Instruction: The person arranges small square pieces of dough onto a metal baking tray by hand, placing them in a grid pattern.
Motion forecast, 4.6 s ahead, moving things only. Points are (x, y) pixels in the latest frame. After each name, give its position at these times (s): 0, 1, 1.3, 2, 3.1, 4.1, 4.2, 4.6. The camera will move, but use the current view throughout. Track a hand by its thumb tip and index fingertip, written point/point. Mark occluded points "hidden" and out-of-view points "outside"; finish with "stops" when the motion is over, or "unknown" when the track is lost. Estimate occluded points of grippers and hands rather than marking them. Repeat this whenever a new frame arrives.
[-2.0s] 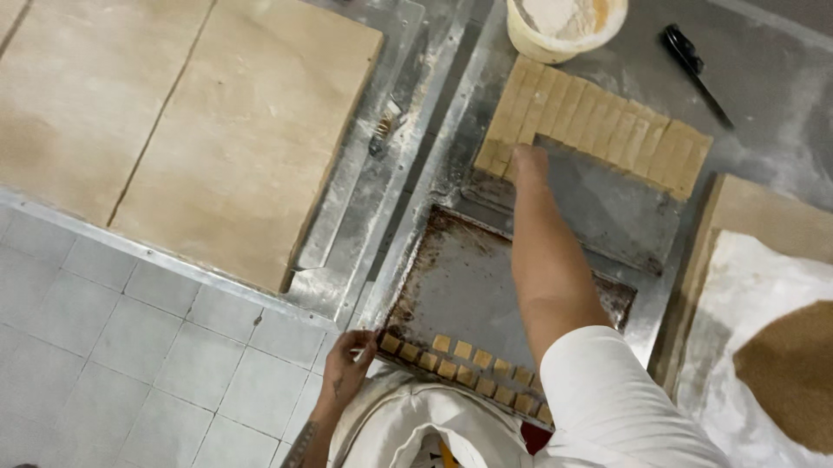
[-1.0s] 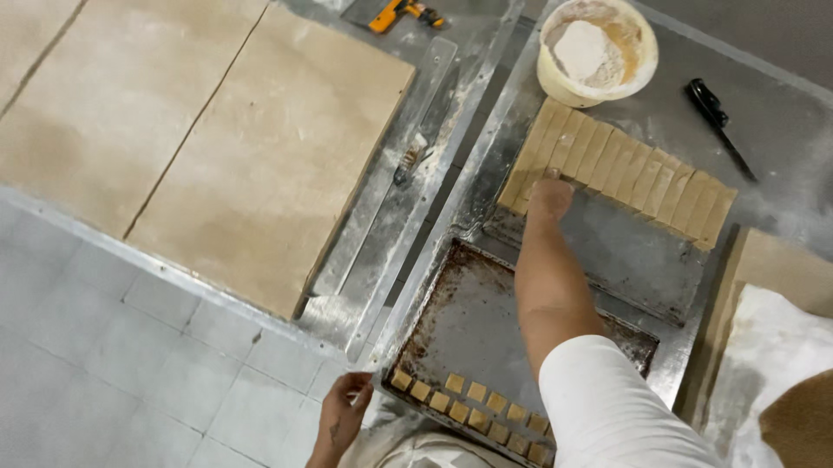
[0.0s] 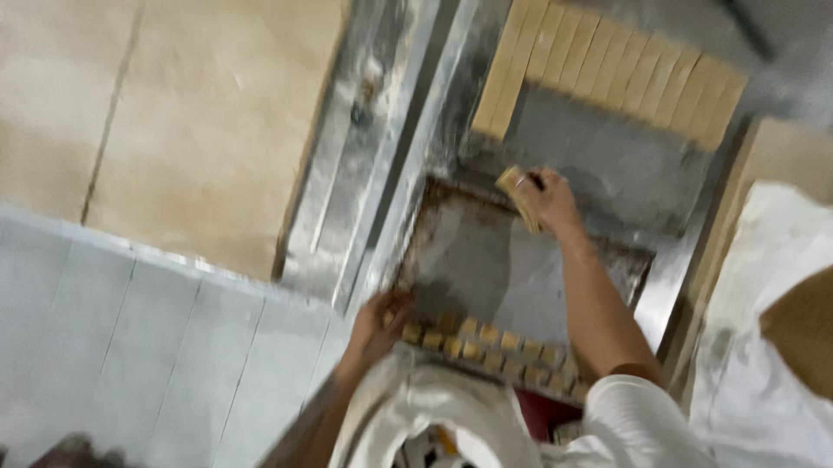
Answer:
narrow stack of dough strips: (519, 199) (524, 242) (516, 243) (524, 242) (544, 230) stops
small dough square: hidden hidden hidden hidden (478, 263) (461, 259) (459, 259) hidden
left hand: (406, 311)/(405, 300) (504, 251)/(518, 226) (501, 245)/(511, 236) (511, 239)/(515, 234) (447, 269)/(439, 264) (417, 285)/(435, 265) (429, 276)/(441, 251) (433, 267)/(445, 244)
right hand: (520, 175)/(526, 172) (538, 264)/(548, 233) (535, 259)/(536, 245) (540, 248)/(541, 242) (471, 272)/(478, 256) (459, 290)/(468, 265) (462, 277)/(469, 251) (464, 279)/(469, 252)

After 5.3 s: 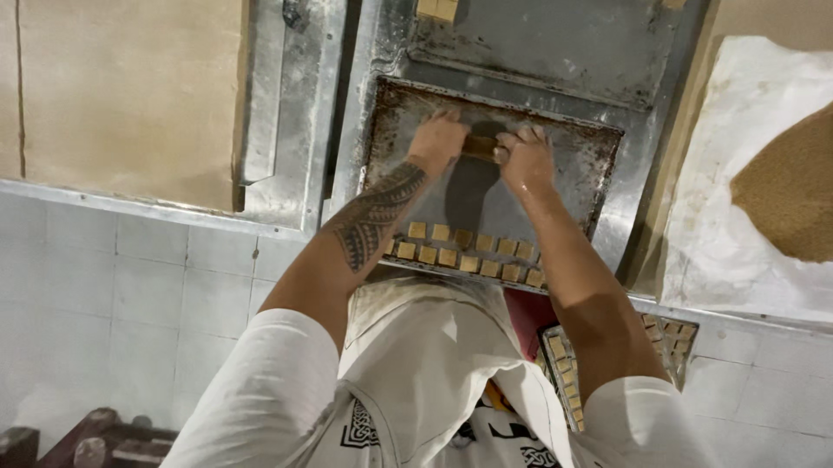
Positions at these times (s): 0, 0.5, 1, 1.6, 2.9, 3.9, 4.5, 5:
narrow stack of dough strips: (480, 148) (468, 151) (479, 156) (495, 148) (497, 150) (508, 159) (491, 146) (491, 146)
left hand: (455, 146)/(463, 137) (448, 148)/(450, 139) (447, 146)/(448, 140) (436, 210)/(443, 185) (466, 177)/(471, 148) (477, 146)/(477, 141) (486, 218)/(496, 212) (460, 221)/(474, 199)
right hand: (498, 150)/(500, 137) (487, 153)/(489, 144) (514, 158)/(521, 148) (474, 214)/(479, 185) (499, 179)/(508, 158) (530, 164)/(529, 157) (545, 226)/(541, 210) (492, 236)/(494, 206)

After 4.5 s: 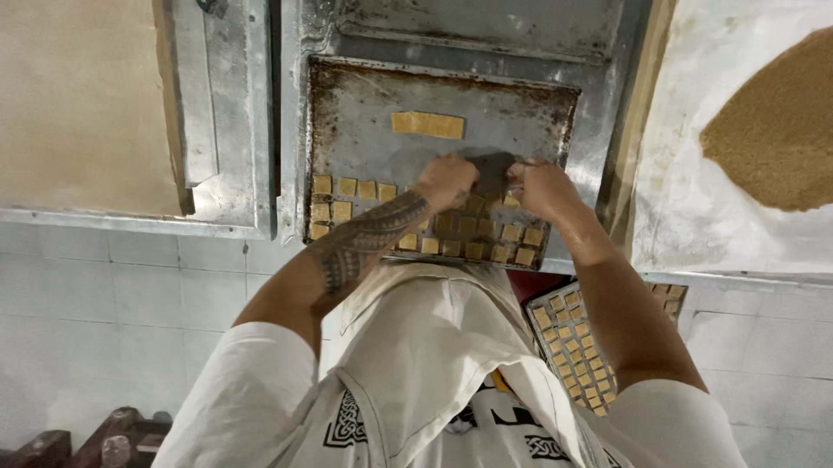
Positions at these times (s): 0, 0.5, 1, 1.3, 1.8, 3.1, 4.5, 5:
narrow stack of dough strips: (427, 125) (427, 125) (427, 125) (427, 125) (427, 125) (427, 125) (400, 103) (406, 111)
left hand: (457, 191)/(467, 183) (425, 197)/(437, 172) (470, 190)/(483, 169) (469, 201)/(476, 169) (439, 196)/(450, 165) (402, 146)/(404, 118) (402, 117)/(411, 106) (387, 119)/(383, 126)
right hand: (516, 192)/(511, 177) (458, 209)/(457, 178) (502, 205)/(505, 178) (507, 207)/(514, 177) (483, 207)/(488, 177) (453, 149)/(458, 128) (439, 125)/(440, 113) (461, 138)/(465, 131)

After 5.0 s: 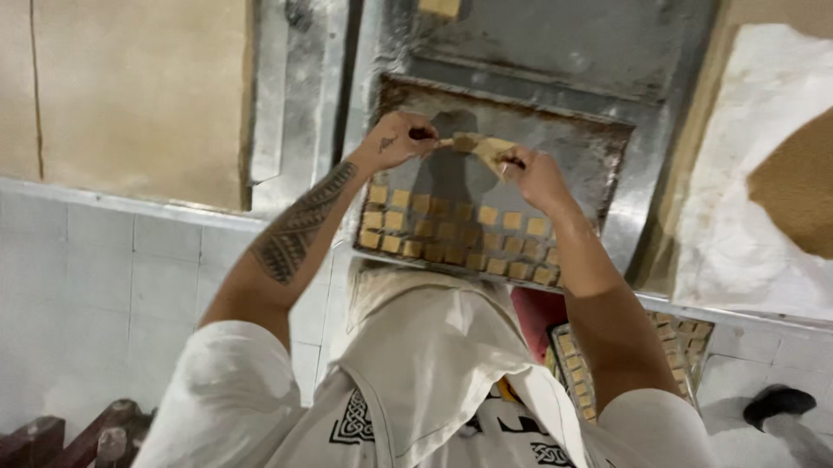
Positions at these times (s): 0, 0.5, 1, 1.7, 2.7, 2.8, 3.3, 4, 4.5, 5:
narrow stack of dough strips: (476, 146) (527, 155) (527, 155) (527, 155) (527, 155) (510, 143) (495, 136) (491, 146) (491, 146) (498, 140)
small dough square: (440, 142) (433, 190) (431, 182) (428, 170) stops
small dough square: (498, 162) (467, 181) hidden hidden hidden hidden hidden (408, 168) stops
left hand: (439, 143)/(433, 149) (431, 186)/(435, 156) (422, 186)/(432, 161) (454, 183)/(465, 164) (466, 165)/(472, 138) (471, 156)/(481, 131) (473, 143)/(483, 133) (470, 186)/(473, 185) (468, 184)/(481, 156) (477, 144)/(484, 136)
right hand: (505, 168)/(508, 161) (474, 191)/(482, 169) (449, 189)/(454, 161) (489, 194)/(493, 169) (517, 161)/(520, 146) (503, 156)/(509, 144) (500, 151)/(498, 136) (511, 186)/(515, 172) (504, 190)/(511, 165) (508, 156)/(505, 138)

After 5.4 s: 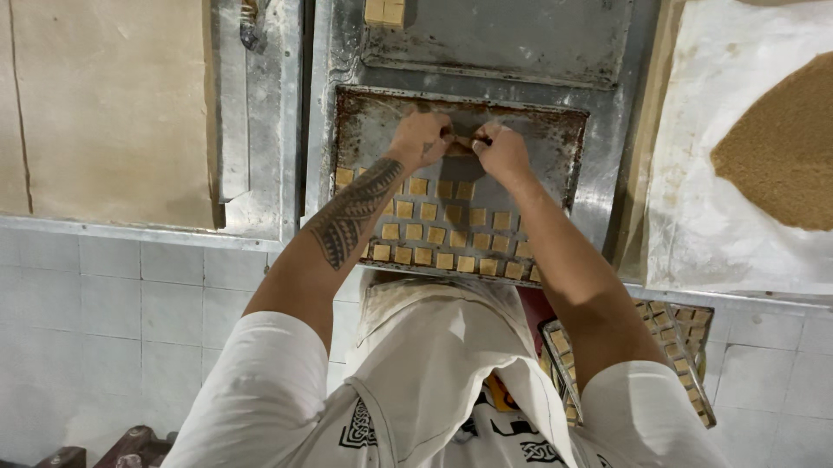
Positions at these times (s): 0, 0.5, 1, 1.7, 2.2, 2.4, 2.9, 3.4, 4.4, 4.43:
narrow stack of dough strips: (458, 147) (429, 152) (429, 152) (444, 149) (462, 157) (464, 155) (418, 154) (418, 154) (454, 154) (454, 154)
left hand: (451, 140)/(446, 133) (463, 177)/(464, 172) (464, 208)/(473, 182) (428, 152)/(437, 136) (451, 161)/(466, 143) (452, 159)/(462, 148) (515, 201)/(527, 182) (509, 210)/(525, 190) (441, 164)/(450, 141) (441, 162)/(450, 140)
right hand: (476, 143)/(482, 132) (505, 181)/(505, 178) (496, 211)/(497, 182) (461, 165)/(466, 136) (477, 180)/(485, 154) (488, 170)/(487, 152) (554, 213)/(554, 198) (545, 217)/(552, 190) (479, 157)/(481, 145) (481, 155)/(483, 145)

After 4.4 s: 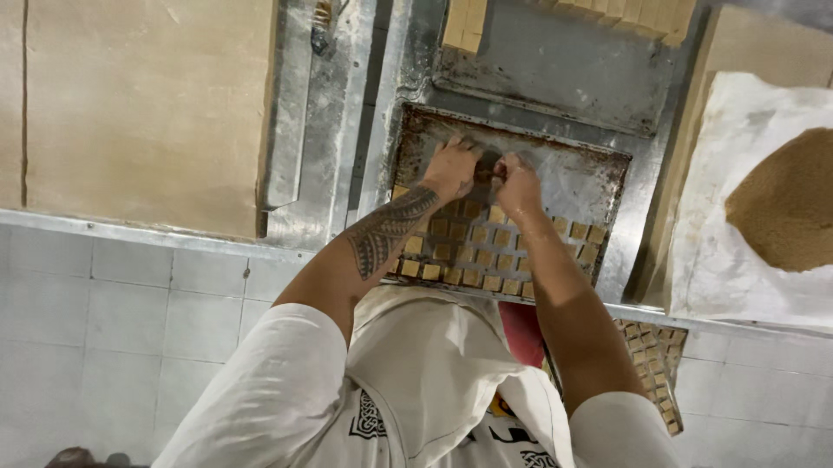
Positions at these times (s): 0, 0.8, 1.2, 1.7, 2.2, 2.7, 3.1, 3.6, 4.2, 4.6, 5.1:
wide block of stacked dough strips: (465, 25) (465, 25) (465, 25) (465, 25) (465, 25) outside (455, 0) (463, 27) (527, 27) (536, 21) (554, 58)
left hand: (462, 180)/(472, 161) (425, 163)/(434, 144) (417, 177)/(428, 153) (400, 185)/(391, 160) (359, 221)/(356, 204) (389, 181)/(385, 165) (451, 34)/(433, 6) (454, 25)/(428, 9) (482, 60)/(470, 55) (493, 51)/(467, 19) (523, 118)/(538, 70)
right hand: (499, 179)/(502, 169) (461, 175)/(469, 156) (446, 183)/(450, 155) (495, 63)/(523, 57) outside (426, 6)/(488, 1) (543, 90)/(574, 59) (533, 114)/(572, 73) (538, 116)/(572, 79) (530, 58)/(560, 39) (560, 76)/(570, 51)

